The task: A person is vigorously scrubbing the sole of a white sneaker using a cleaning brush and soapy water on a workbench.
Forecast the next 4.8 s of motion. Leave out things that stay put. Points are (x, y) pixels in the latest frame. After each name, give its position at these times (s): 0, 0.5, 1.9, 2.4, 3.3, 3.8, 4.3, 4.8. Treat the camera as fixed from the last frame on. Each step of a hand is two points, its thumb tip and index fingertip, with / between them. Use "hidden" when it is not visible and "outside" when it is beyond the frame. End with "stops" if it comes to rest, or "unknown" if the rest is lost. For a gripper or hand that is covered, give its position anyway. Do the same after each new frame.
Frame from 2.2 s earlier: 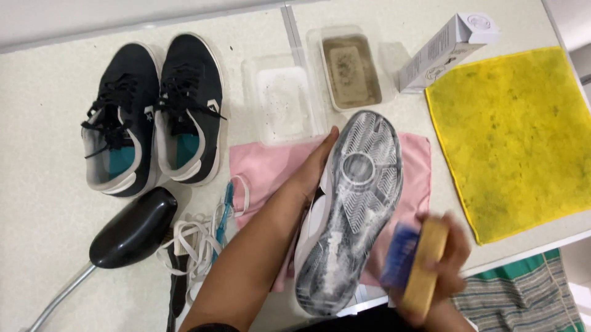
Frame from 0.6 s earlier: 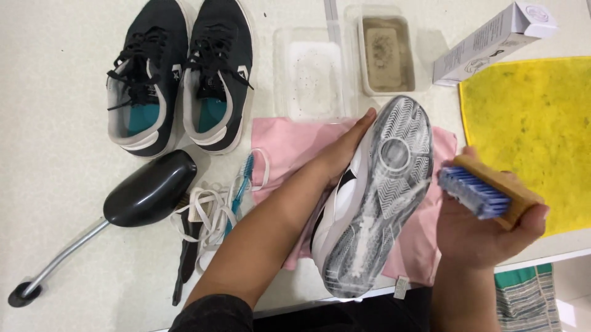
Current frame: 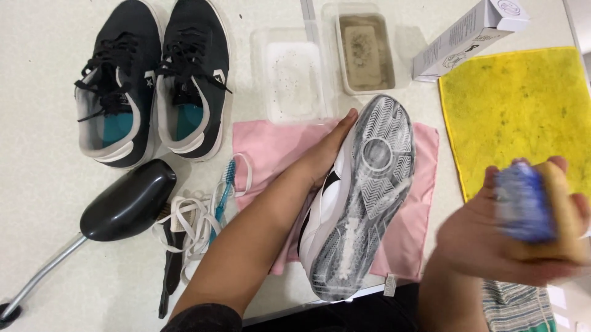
wooden brush with blue bristles: (537, 207) (413, 165) (417, 123) (381, 148) (434, 125) (422, 166) (433, 190) (370, 288)
left hand: (354, 108)/(369, 117) (360, 109)/(376, 123) (360, 109)/(375, 130) (358, 108)/(379, 137) (363, 110)/(372, 129) (358, 110)/(375, 128) (358, 109)/(378, 129) (357, 109)/(379, 133)
right hand: (507, 206)/(549, 176) (416, 144)/(460, 131) (406, 144)/(441, 98) (362, 177)/(380, 114) (413, 160)/(448, 100) (424, 170)/(447, 145) (406, 235)/(440, 177) (371, 285)/(383, 265)

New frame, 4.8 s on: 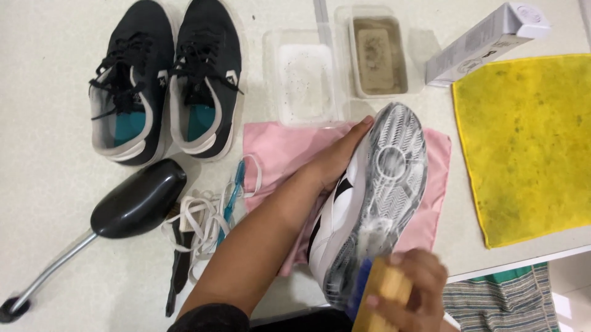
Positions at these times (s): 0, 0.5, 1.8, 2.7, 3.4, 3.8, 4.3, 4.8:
wooden brush with blue bristles: (379, 295) (372, 291) (401, 153) (453, 98) (513, 226) (502, 249) (490, 248) (471, 222)
left hand: (371, 115)/(391, 139) (368, 115)/(395, 132) (373, 115)/(398, 137) (372, 113)/(365, 125) (374, 115)/(394, 142) (373, 116)/(393, 133) stops
right hand: (380, 292)/(392, 272) (378, 286)/(387, 254) (382, 176)/(410, 118) (457, 98)/(461, 75) (557, 258)/(523, 203) (529, 293)/(513, 233) (481, 282)/(510, 239) (496, 258)/(474, 203)

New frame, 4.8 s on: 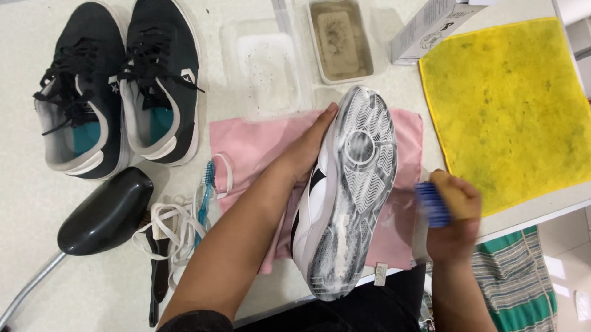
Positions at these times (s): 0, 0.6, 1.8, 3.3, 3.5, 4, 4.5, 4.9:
wooden brush with blue bristles: (444, 199) (432, 183) (395, 226) (361, 265) (394, 182) (389, 185) (422, 165) (402, 216)
right hand: (469, 232)/(447, 180) (454, 220)/(446, 166) (419, 191)/(416, 178) (346, 312)/(351, 250) (359, 223)/(397, 172) (360, 232)/(387, 177) (399, 187)/(432, 149) (373, 247)/(413, 200)

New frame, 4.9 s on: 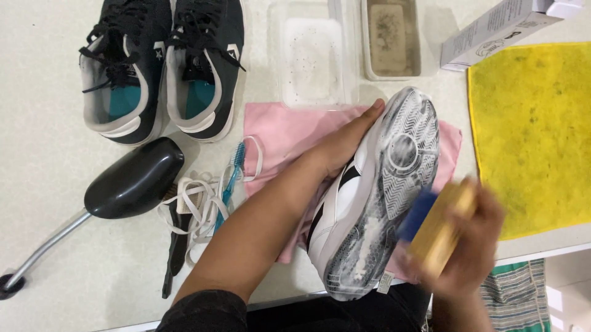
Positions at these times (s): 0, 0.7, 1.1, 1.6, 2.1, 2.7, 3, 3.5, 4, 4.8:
white sneaker with grey sole: (375, 195) (359, 190) (344, 184) (347, 182) (364, 185) (374, 186) (377, 184) (381, 182) (382, 183) (382, 178)
wooden brush with blue bristles: (437, 226) (472, 119) (488, 132) (393, 264) (453, 212) (412, 262) (437, 224) (435, 245) (413, 282) (394, 245)
left hand: (382, 99)/(399, 116) (376, 104)/(401, 117) (382, 103)/(405, 118) (379, 98)/(402, 115) (369, 94)/(395, 109) (370, 94)/(392, 101) (370, 94)/(391, 99) (369, 95)/(385, 93) (369, 94)/(395, 102) (369, 93)/(394, 99)
right hand: (400, 253)/(452, 211) (522, 130)/(483, 85) (526, 189)/(508, 106) (396, 261)/(402, 253) (443, 212)/(470, 183) (433, 224)/(438, 245) (424, 226)/(435, 235) (421, 268)/(446, 223) (419, 270)/(441, 241) (363, 283)/(394, 221)

